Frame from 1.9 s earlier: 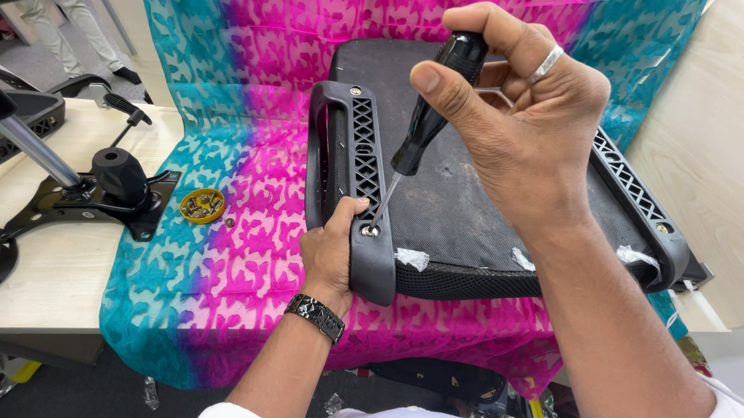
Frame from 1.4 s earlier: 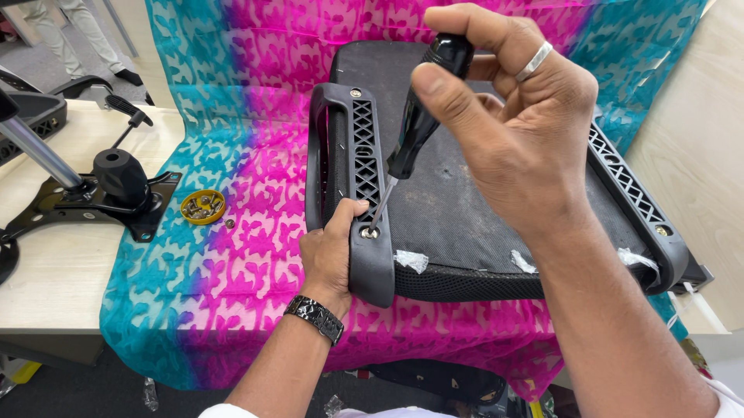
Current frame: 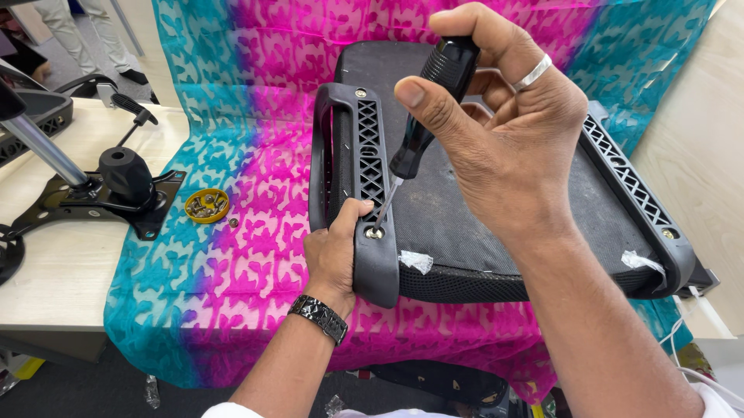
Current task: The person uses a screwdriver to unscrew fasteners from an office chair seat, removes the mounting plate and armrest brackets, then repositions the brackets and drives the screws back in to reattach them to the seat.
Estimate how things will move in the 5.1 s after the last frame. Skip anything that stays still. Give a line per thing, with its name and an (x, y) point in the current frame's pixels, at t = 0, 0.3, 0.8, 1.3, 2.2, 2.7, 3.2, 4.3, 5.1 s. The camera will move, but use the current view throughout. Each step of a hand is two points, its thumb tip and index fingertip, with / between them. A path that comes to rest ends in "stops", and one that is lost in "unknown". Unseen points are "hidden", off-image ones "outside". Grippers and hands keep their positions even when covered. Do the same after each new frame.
right hand: (407, 93)/(439, 31) (445, 83)/(456, 19) (433, 72)/(454, 19) (448, 62)/(458, 18) (450, 64)/(472, 19) (433, 67)/(456, 25) (405, 85)/(453, 6) (402, 95)/(459, 13) (408, 83)/(454, 21)

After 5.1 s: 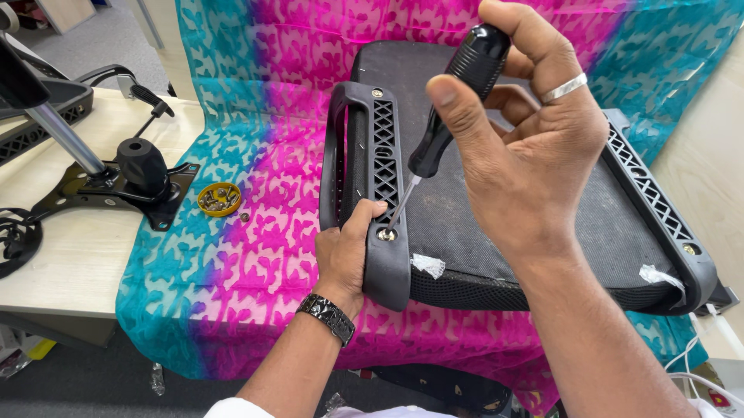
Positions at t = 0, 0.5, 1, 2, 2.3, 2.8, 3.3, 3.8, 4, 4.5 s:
black-handled screwdriver: (441, 125) (445, 124) (440, 126) (449, 127) (451, 124) (444, 121) (448, 128) (456, 126) stops
left hand: (380, 206)/(386, 229) (380, 207)/(387, 230) (381, 208)/(387, 230) (380, 207)/(386, 235) (379, 205)/(385, 232) (378, 204)/(387, 232) (379, 205)/(388, 232) (382, 206)/(391, 234) (380, 206)/(388, 236) (360, 193)/(378, 228)
right hand: (434, 85)/(484, 24) (462, 67)/(488, 21) (445, 80)/(481, 8) (437, 87)/(486, 29) (468, 85)/(511, 15) (446, 90)/(491, 15) (443, 90)/(500, 24) (475, 82)/(511, 20) (463, 72)/(498, 28) (459, 72)/(503, 15)

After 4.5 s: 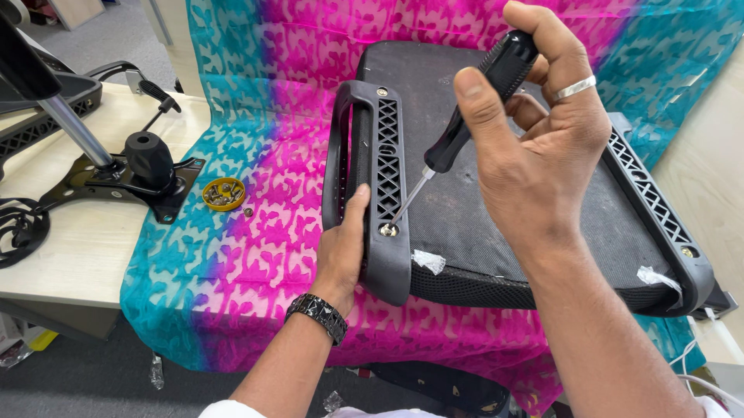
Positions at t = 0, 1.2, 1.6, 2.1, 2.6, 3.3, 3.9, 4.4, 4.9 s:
black-handled screwdriver: (459, 125) (444, 119) (443, 122) (416, 119) (410, 123) (425, 124) stops
left hand: (362, 190)/(379, 226) (369, 216)/(380, 197) (401, 221)/(401, 207) (398, 220)/(394, 204) (396, 225)/(394, 207) (399, 229)/(393, 218) stops
right hand: (464, 70)/(508, 15) (461, 78)/outside (457, 85)/outside (393, 198)/(401, 184) (391, 197)/(393, 188) (395, 198)/(395, 186) (395, 196)/(396, 180) (396, 191)/(399, 174) (395, 193)/(401, 186)

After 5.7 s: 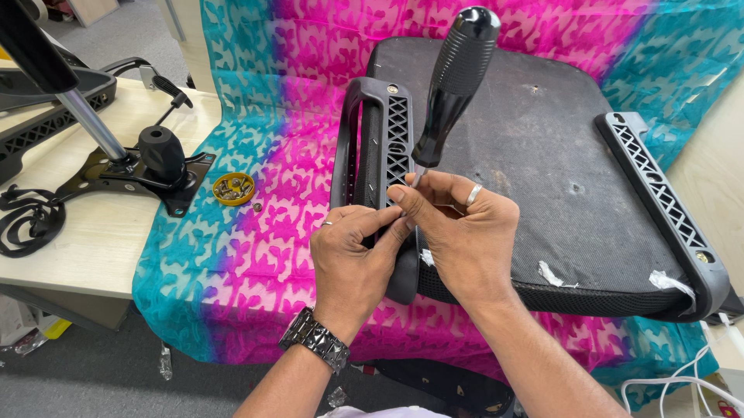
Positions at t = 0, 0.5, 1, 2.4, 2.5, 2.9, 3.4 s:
black-handled screwdriver: (439, 118) (435, 121) (456, 123) (430, 123) (434, 123) (440, 121) (446, 130)

